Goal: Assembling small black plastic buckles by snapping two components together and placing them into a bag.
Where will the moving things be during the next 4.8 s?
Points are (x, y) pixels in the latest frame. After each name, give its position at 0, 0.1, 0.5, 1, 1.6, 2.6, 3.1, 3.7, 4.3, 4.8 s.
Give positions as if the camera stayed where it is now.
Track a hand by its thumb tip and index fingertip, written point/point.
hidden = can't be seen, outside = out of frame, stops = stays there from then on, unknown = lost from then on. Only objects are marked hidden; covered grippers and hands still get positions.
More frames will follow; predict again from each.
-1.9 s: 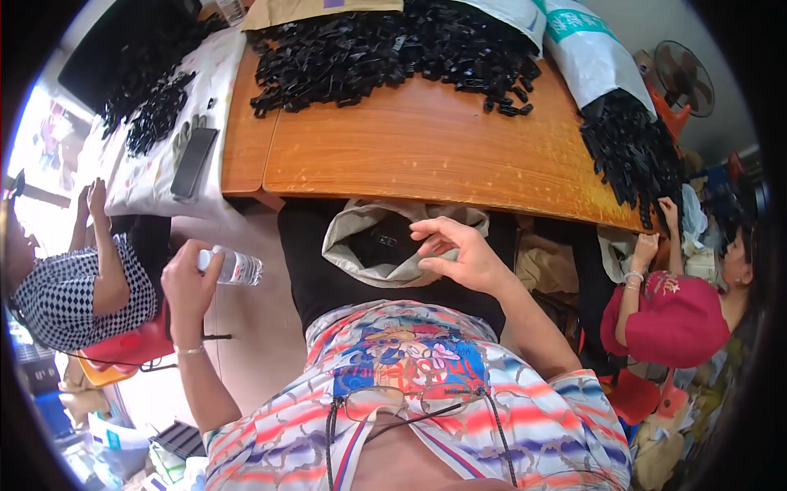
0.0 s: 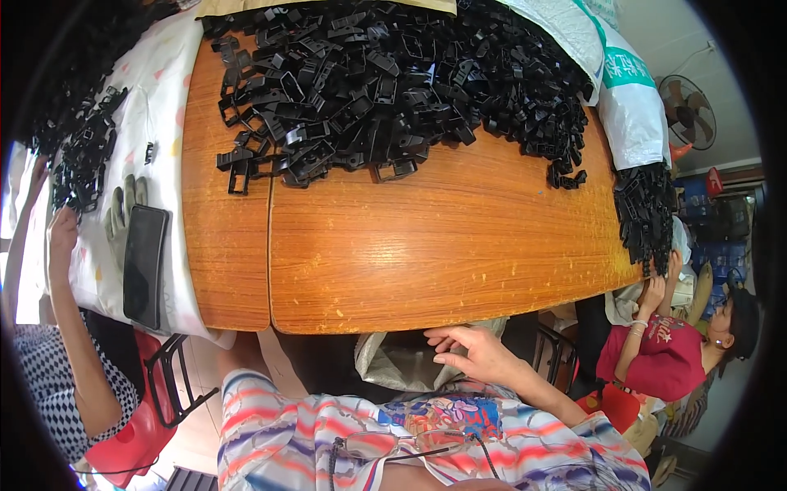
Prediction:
black buckle frame: hidden hidden hidden hidden hidden (405, 217) (387, 238) (436, 266) (432, 269) (443, 300)
black buckle insert: hidden hidden hidden hidden (552, 174) (494, 238) (493, 239) (490, 247) (446, 265) (451, 298)
left hand: (134, 308)/(133, 300) (213, 306)/(211, 299) (280, 319)/(285, 309) (301, 312)/(290, 289) (293, 182)/(289, 141) (389, 230)/(398, 209) (391, 252)/(381, 230) (432, 275)/(435, 254) (430, 281)/(429, 261) (431, 273)/(426, 259)
right hand: (442, 361)/(432, 336) (441, 363)/(432, 338) (472, 404)/(460, 379) (507, 340)/(504, 325) (553, 183)/(557, 166) (491, 248)/(501, 232) (489, 247)/(501, 233) (488, 258)/(496, 243) (452, 270)/(448, 256) (449, 309)/(451, 291)

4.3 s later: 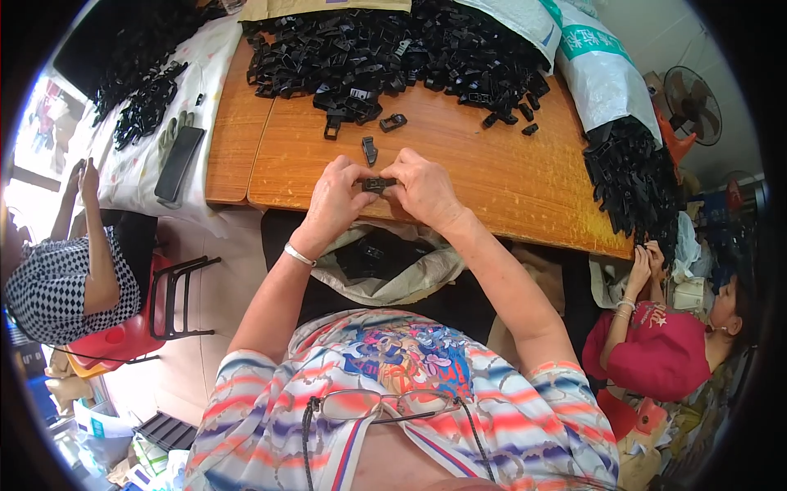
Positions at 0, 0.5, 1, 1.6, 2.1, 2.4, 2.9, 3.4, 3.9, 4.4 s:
black buckle frame: (373, 184) (382, 213) hidden hidden hidden hidden hidden hidden hidden hidden
black buckle insert: (385, 183) (389, 212) hidden hidden hidden hidden hidden hidden hidden hidden
black buckle frame: (369, 150) (369, 150) (380, 170) (376, 170) (380, 170) (387, 181) hidden hidden hidden hidden
black buckle insert: (489, 120) (489, 120) (492, 121) (417, 156) (386, 170) (393, 182) hidden hidden hidden hidden
black buckle frame: (392, 122) (392, 122) (392, 122) (392, 122) (392, 122) (392, 122) (396, 119) (397, 144) (381, 155) (372, 163)
black buckle insert: (530, 129) (530, 129) (530, 129) (530, 129) (530, 129) (530, 129) (530, 129) (518, 146) (404, 158) (385, 162)
left hand: (371, 194)/(371, 178) (368, 183)/(365, 173) (375, 166)/(375, 161) (369, 178)/(369, 160) (371, 173)/(369, 160) (374, 170)/(366, 167) (392, 129)/(387, 117) (396, 154)/(390, 132) (382, 163)/(378, 143) (370, 171)/(365, 154)
right hand: (391, 189)/(385, 174) (388, 223)/(390, 206) (487, 126)/(489, 115) (425, 164)/(423, 150) (389, 176)/(383, 164) (391, 191)/(393, 180) (485, 164)/(486, 154) (520, 149)/(528, 142) (407, 167)/(413, 155) (387, 168)/(389, 154)

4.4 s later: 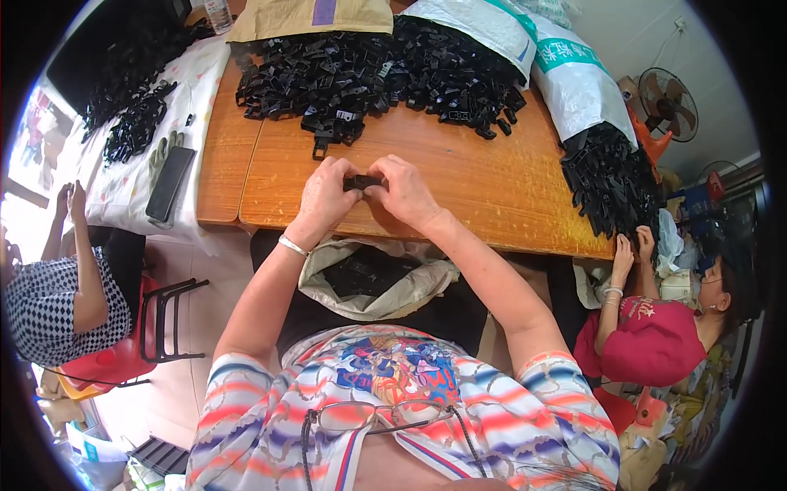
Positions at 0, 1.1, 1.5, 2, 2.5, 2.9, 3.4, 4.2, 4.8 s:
black buckle frame: (320, 150) (320, 150) (320, 150) (315, 148) (367, 170) (366, 176) (366, 177) (370, 179) (379, 184)
black buckle insert: hidden hidden hidden hidden (450, 121) (448, 128) (431, 159) (379, 175) (383, 184)
left hand: (356, 191)/(351, 174) (354, 184)/(343, 181) (359, 185)/(348, 183) (324, 154)/(310, 143) (360, 180)/(368, 146) (356, 188)/(355, 169) (355, 187)/(355, 169) (360, 190)/(356, 175) (368, 178)/(356, 174)
right hand: (372, 187)/(374, 174) (362, 198)/(375, 184) (365, 190)/(376, 185) (389, 236)/(393, 224) (455, 125)/(455, 116) (450, 131)/(453, 123) (428, 149)/(432, 145) (379, 182)/(381, 170) (377, 195)/(382, 181)

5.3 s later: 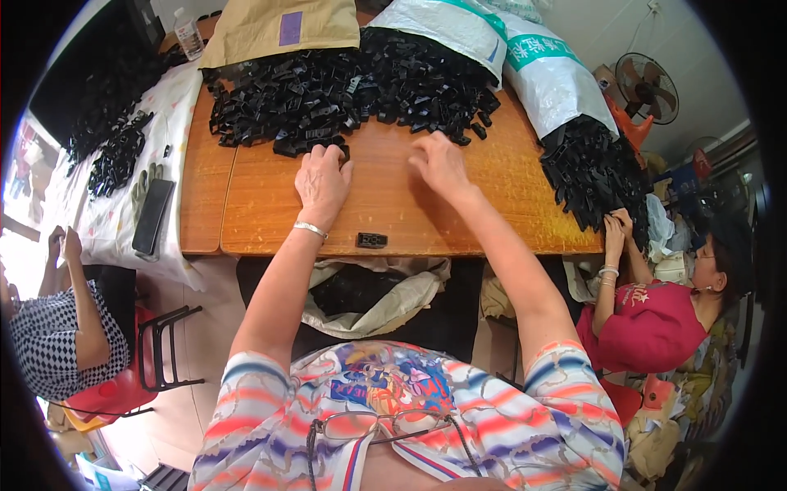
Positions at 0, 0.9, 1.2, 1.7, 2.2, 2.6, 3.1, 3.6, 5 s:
black buckle frame: (339, 152) (353, 193) (354, 192) (351, 194) (370, 218) (378, 227) stops
black buckle insert: hidden (395, 178) (392, 174) (364, 190) (377, 214) hidden hidden hidden hidden
black buckle frame: hidden hidden hidden hidden hidden (321, 148) (357, 184) (360, 192) (364, 216)
black buckle insert: hidden hidden hidden hidden hidden (464, 141) (440, 160) (386, 179) hidden
left hand: (351, 165)/(341, 158) (344, 204)/(340, 186) (344, 202)/(341, 186) (347, 198)/(341, 190) (333, 172)/(325, 158) (320, 158)/(315, 142) (353, 188)/(354, 170) (348, 201)/(346, 184) (337, 162)/(331, 154)
right hand: (409, 160)/(411, 152) (404, 166)/(410, 156) (395, 180)/(391, 167) (363, 197)/(360, 186) (379, 219)/(377, 205) (460, 147)/(464, 137) (434, 168)/(444, 157) (383, 189)/(393, 177) (416, 130)/(415, 115)

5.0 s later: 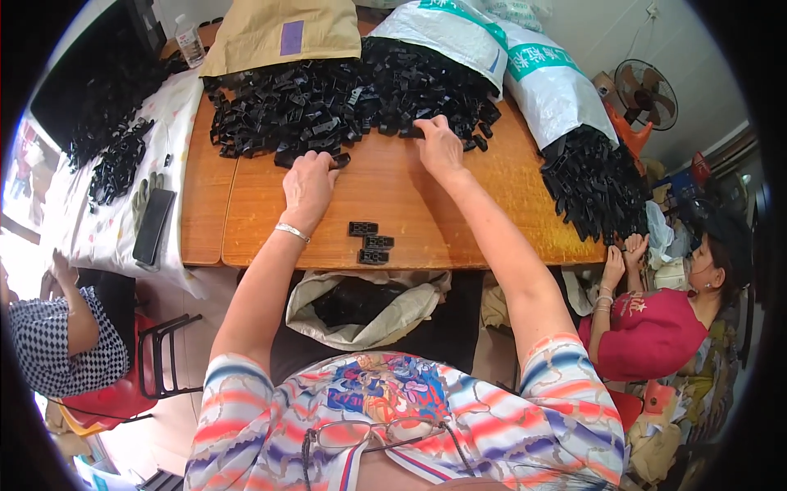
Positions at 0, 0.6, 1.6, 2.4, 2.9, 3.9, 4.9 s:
black buckle frame: (337, 161) (359, 193) (357, 195) (356, 200) (365, 201) (364, 215) (364, 215)
black buckle insert: (416, 131) (403, 165) (395, 182) (370, 196) (373, 197) hidden hidden
black buckle insert: hidden hidden (392, 168) (392, 168) (392, 168) (379, 187) (354, 189)
left hand: (336, 173)/(330, 165) (351, 204)/(348, 188) (349, 203)/(348, 188) (350, 207)/(349, 193) (358, 198)/(349, 195) (340, 194)/(330, 181) (339, 186)/(329, 189)
right hand: (415, 140)/(414, 125) (410, 162)/(410, 154) (407, 183)/(401, 176) (370, 202)/(371, 189) (371, 208)/(371, 195) (384, 186)/(385, 174) (356, 195)/(351, 182)

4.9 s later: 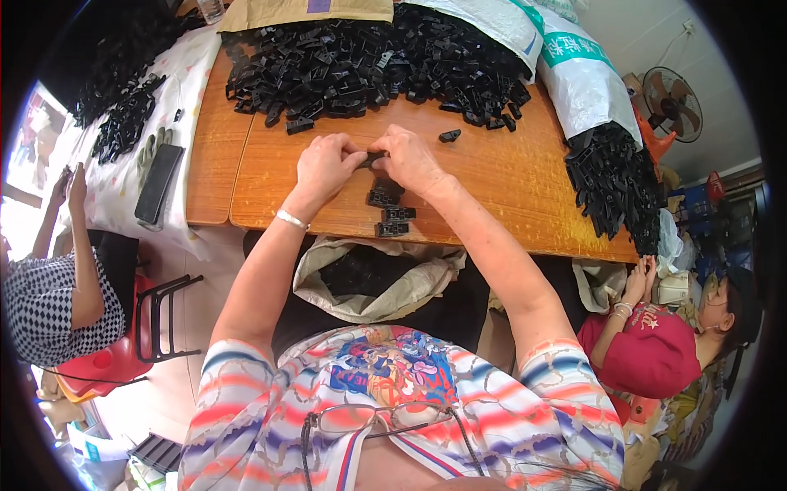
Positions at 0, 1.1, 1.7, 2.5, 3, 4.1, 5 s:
black buckle frame: (369, 160) (359, 176) stops
black buckle insert: (450, 135) (402, 138) (374, 143) hidden hidden hidden hidden
black buckle frame: hidden hidden hidden hidden (347, 120) (364, 142) (355, 155)
black buckle insert: hidden hidden hidden (451, 110) (448, 114) (374, 140) hidden
left hand: (362, 151)/(351, 153) (357, 145)/(354, 134) (359, 149)/(355, 141) (343, 121)/(340, 115) (355, 135)/(344, 111) (364, 152)/(358, 140) (352, 165)/(346, 150)
right hand: (379, 162)/(375, 148) (404, 149)/(411, 138) (373, 151)/(368, 137) (451, 117)/(454, 106) (442, 119)/(449, 106) (366, 148)/(370, 132) (382, 127)/(387, 123)

